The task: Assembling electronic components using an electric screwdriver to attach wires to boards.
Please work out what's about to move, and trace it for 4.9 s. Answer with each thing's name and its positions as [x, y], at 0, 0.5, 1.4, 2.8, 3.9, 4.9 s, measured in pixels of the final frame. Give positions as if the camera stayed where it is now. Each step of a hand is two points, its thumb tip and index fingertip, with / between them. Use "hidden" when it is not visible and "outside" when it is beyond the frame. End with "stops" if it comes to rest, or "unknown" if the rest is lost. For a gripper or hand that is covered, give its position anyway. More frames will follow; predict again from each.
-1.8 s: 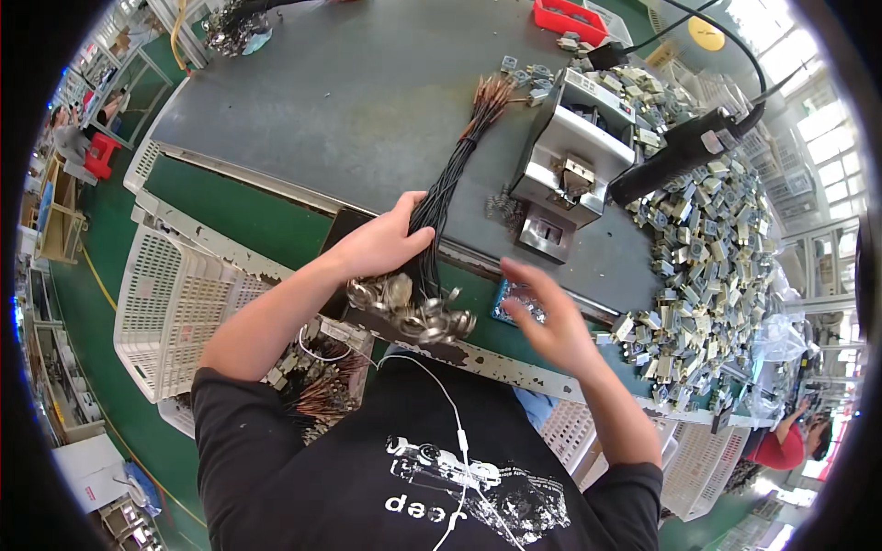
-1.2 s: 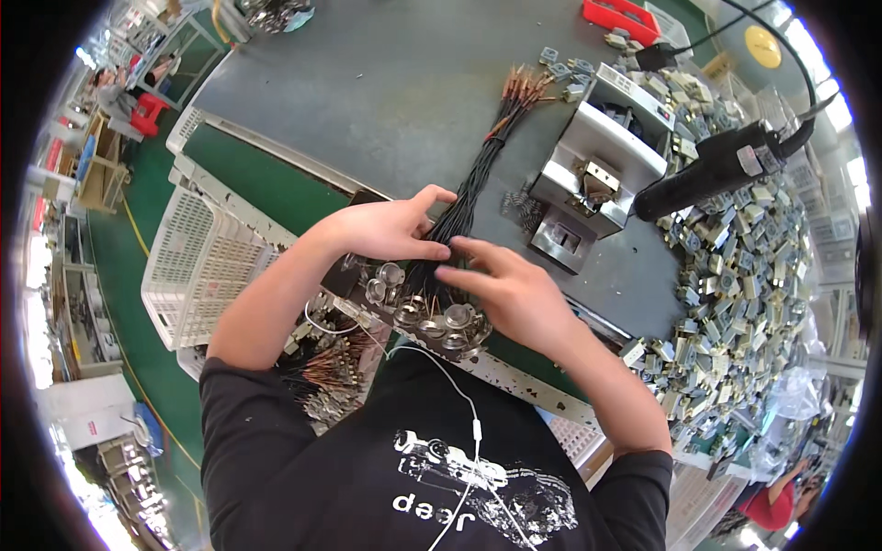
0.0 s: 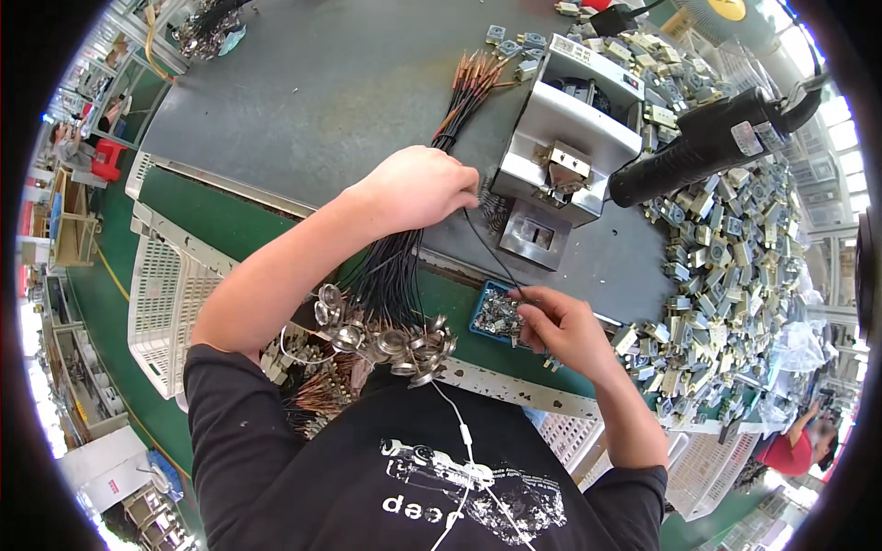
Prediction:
black wire with round metal disc: [493, 253] [487, 260] [515, 276] [476, 264] [518, 278] [559, 253]
left hand: [461, 207]/[456, 195] [459, 217]/[457, 197] [488, 252]/[495, 239] [458, 248]/[467, 231] [531, 240]/[539, 230] [512, 263]/[517, 252]
right hand: [522, 310]/[511, 298] [516, 313]/[511, 292] [534, 314]/[536, 294] [538, 254]/[547, 228] [533, 310]/[536, 293] [576, 262]/[590, 230]

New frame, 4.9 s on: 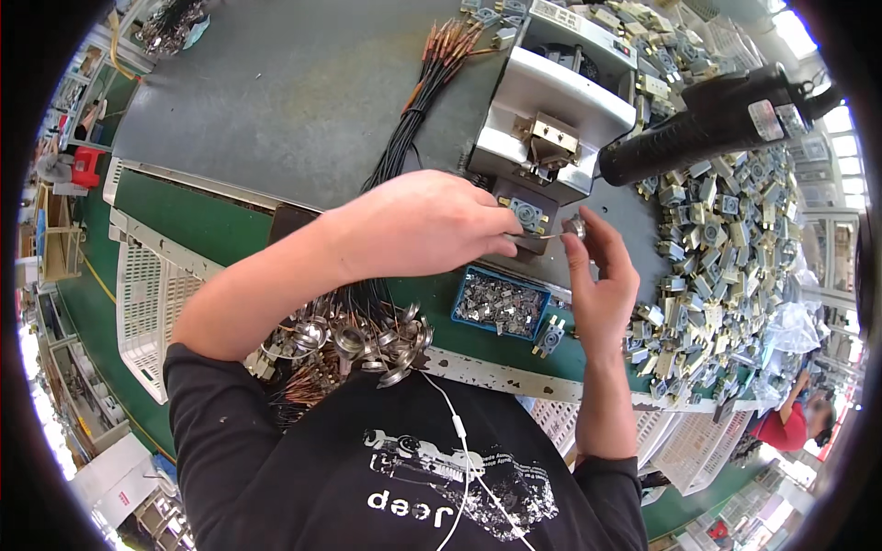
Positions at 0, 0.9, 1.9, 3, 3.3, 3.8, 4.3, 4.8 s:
black electric screwdriver: [703, 128] [703, 128] [703, 128] [667, 102] [643, 66] [705, 191] [664, 186] [665, 206]
black wire with round metal disc: [544, 237] [524, 262] [523, 217] stops
left hand: [493, 249]/[498, 236] [503, 262]/[492, 241] [508, 223]/[525, 205] [507, 228]/[523, 207] [508, 223]/[525, 203] [509, 230]/[519, 208] stops
right hand: [563, 245]/[579, 210] [535, 271]/[538, 234] [743, 154]/[802, 136] [632, 47]/[727, 20] [586, 32]/outside [675, 125]/[756, 94] [628, 139]/[749, 108] [619, 154]/[724, 126]

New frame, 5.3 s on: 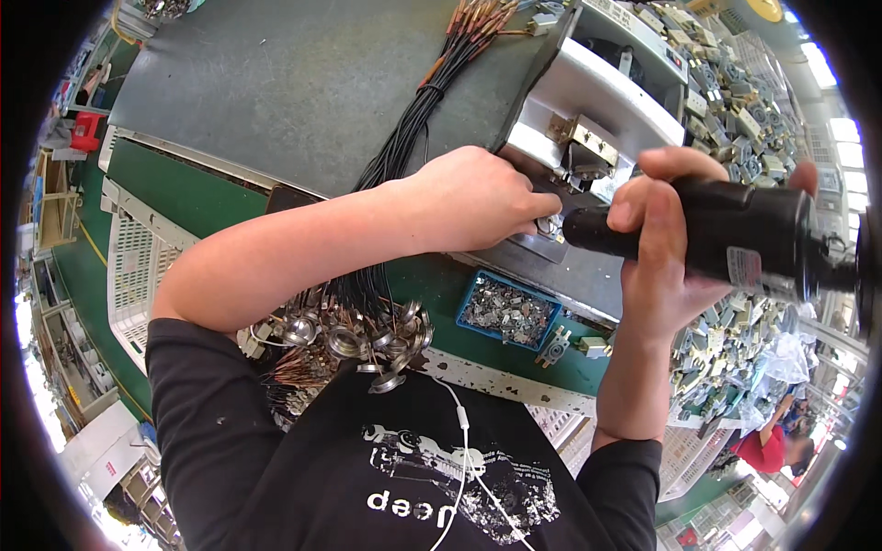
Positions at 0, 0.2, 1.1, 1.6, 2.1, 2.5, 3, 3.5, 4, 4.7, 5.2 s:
black electric screwdriver: [692, 234] [725, 270] [738, 192] [735, 190] [751, 250] [697, 193] [711, 192] [686, 185] [685, 186] [686, 185] [711, 221]
left hand: [522, 233]/[528, 210] [526, 245]/[531, 231] [497, 310]/[513, 300] [507, 295]/[526, 293] [515, 225]/[519, 218] [509, 227]/[513, 222] [508, 232]/[513, 224] [508, 231]/[515, 222] [512, 230]/[516, 222] [514, 230]/[516, 220] [517, 236]/[517, 221]
right hand: [663, 183]/[790, 154] [761, 240]/[806, 175] unknown

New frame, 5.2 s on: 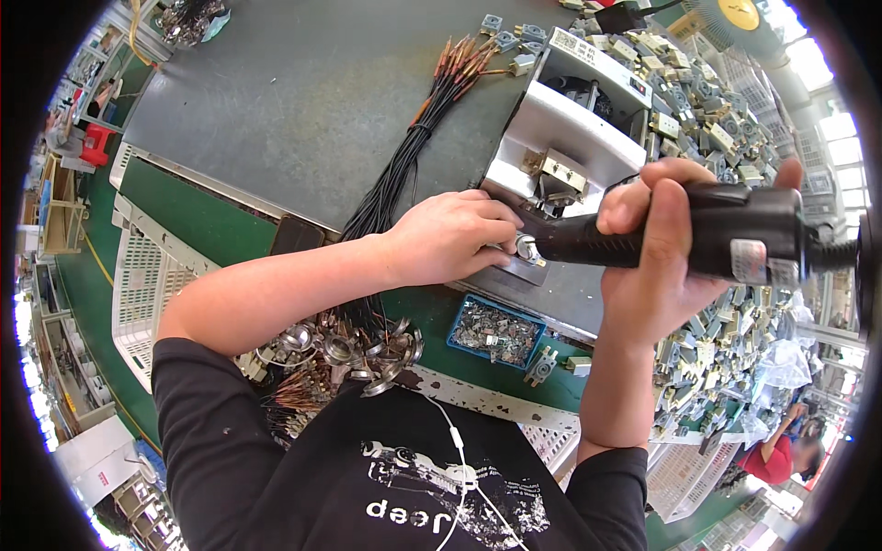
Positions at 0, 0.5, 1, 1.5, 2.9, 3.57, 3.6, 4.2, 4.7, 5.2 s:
black electric screwdriver: [675, 234] [667, 246] [664, 243] [651, 213] [680, 220] [687, 166] stops
black wire with round metal disc: [525, 248] [525, 248] [525, 248] [525, 248] [527, 247] [351, 145] [357, 141] [362, 119] stops
small grey switch housing with brass tabs: [529, 251] [529, 251] [529, 251] [529, 251] [531, 251] [367, 27] [371, 29] [399, 55] stops
small grey switch housing with brass tabs: hidden hidden hidden hidden hidden hidden hidden hidden [637, 275] [552, 262]
left hand: [501, 263]/[501, 250] [513, 267]/[507, 249] [508, 268]/[505, 250] [499, 258]/[505, 250] [502, 267]/[512, 240] [364, 44]/[358, 13] [379, 64]/[377, 33] [447, 218]/[449, 198] [444, 213]/[448, 198] [439, 205]/[442, 192]
right hand: [664, 177]/[772, 153] [652, 190]/[761, 154] [644, 191]/[773, 147] [611, 164]/[741, 125] [659, 161]/[757, 113] [658, 230]/[663, 210] [656, 233]/[662, 212] [627, 266]/[636, 249] [635, 295]/[653, 261] [558, 286]/[564, 249]

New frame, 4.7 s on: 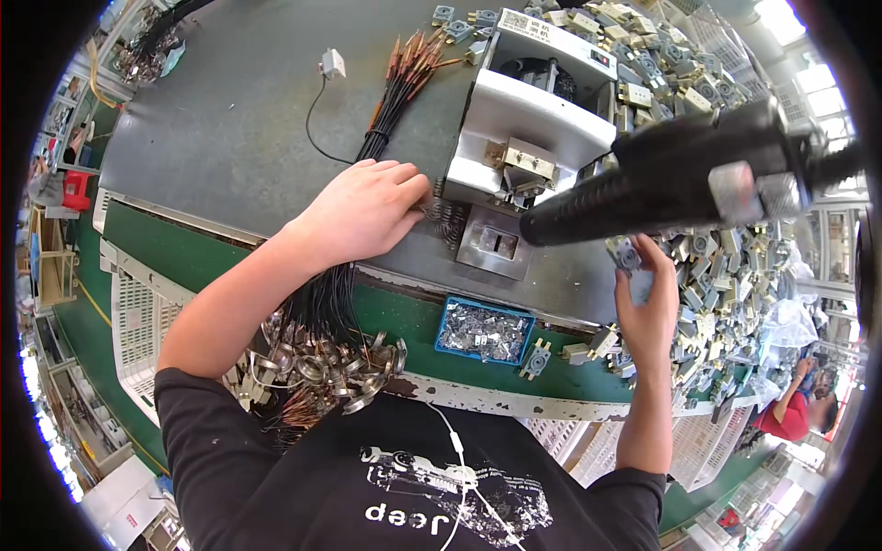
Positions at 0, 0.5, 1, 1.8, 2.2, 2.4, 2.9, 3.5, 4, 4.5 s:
black wire with round metal disc: hidden hidden hidden [378, 270] [413, 280] [418, 282] [413, 277] [489, 281] [498, 284] [486, 294]
small grey switch housing with brass tabs: [626, 256] [531, 256] [493, 240] [506, 245] stops
left hand: [416, 218]/[418, 202] [407, 211]/[410, 198] [332, 177]/[350, 167] [360, 245]/[318, 244] [388, 294]/[378, 286] [387, 335]/[382, 327] [371, 333]/[374, 322] [480, 247]/[495, 230] [487, 246]/[491, 234] [486, 254]/[495, 243]
right hand: [626, 277]/[640, 239] [542, 279]/[541, 241] [518, 268]/[499, 245] [373, 314]/[390, 311] [423, 322]/[425, 317] [426, 319]/[424, 312] [432, 327]/[415, 308] [516, 318]/[511, 300] [529, 300]/[514, 257] [514, 333]/[524, 299]

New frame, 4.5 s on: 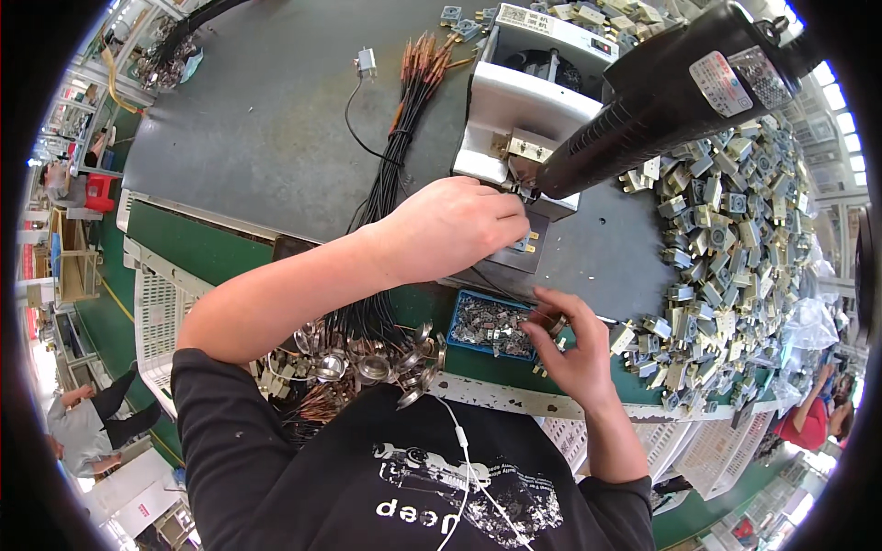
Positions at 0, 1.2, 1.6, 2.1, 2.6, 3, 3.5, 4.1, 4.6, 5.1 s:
black electric screwdriver: [664, 99] [664, 99] [664, 99] [664, 99] [701, 161] [693, 202] [658, 142] [633, 94] [661, 213] [641, 200]
black wire with round metal disc: [498, 287] [527, 269] [511, 285] [516, 228] [519, 240] stops
left hand: [496, 246]/[504, 234] [473, 272]/[477, 261] [487, 297]/[471, 272] [506, 246]/[525, 211] [502, 251]/[517, 226] stops
right hand: [527, 327]/[535, 292] [528, 291]/[522, 260] [519, 302]/[507, 273] [716, 230]/[767, 173] [717, 107]/[766, 44] [761, 148]/[747, 62] [630, 72]/[764, 51] [581, 20]/outside [647, 153]/[781, 92] [586, 153]/[741, 102]

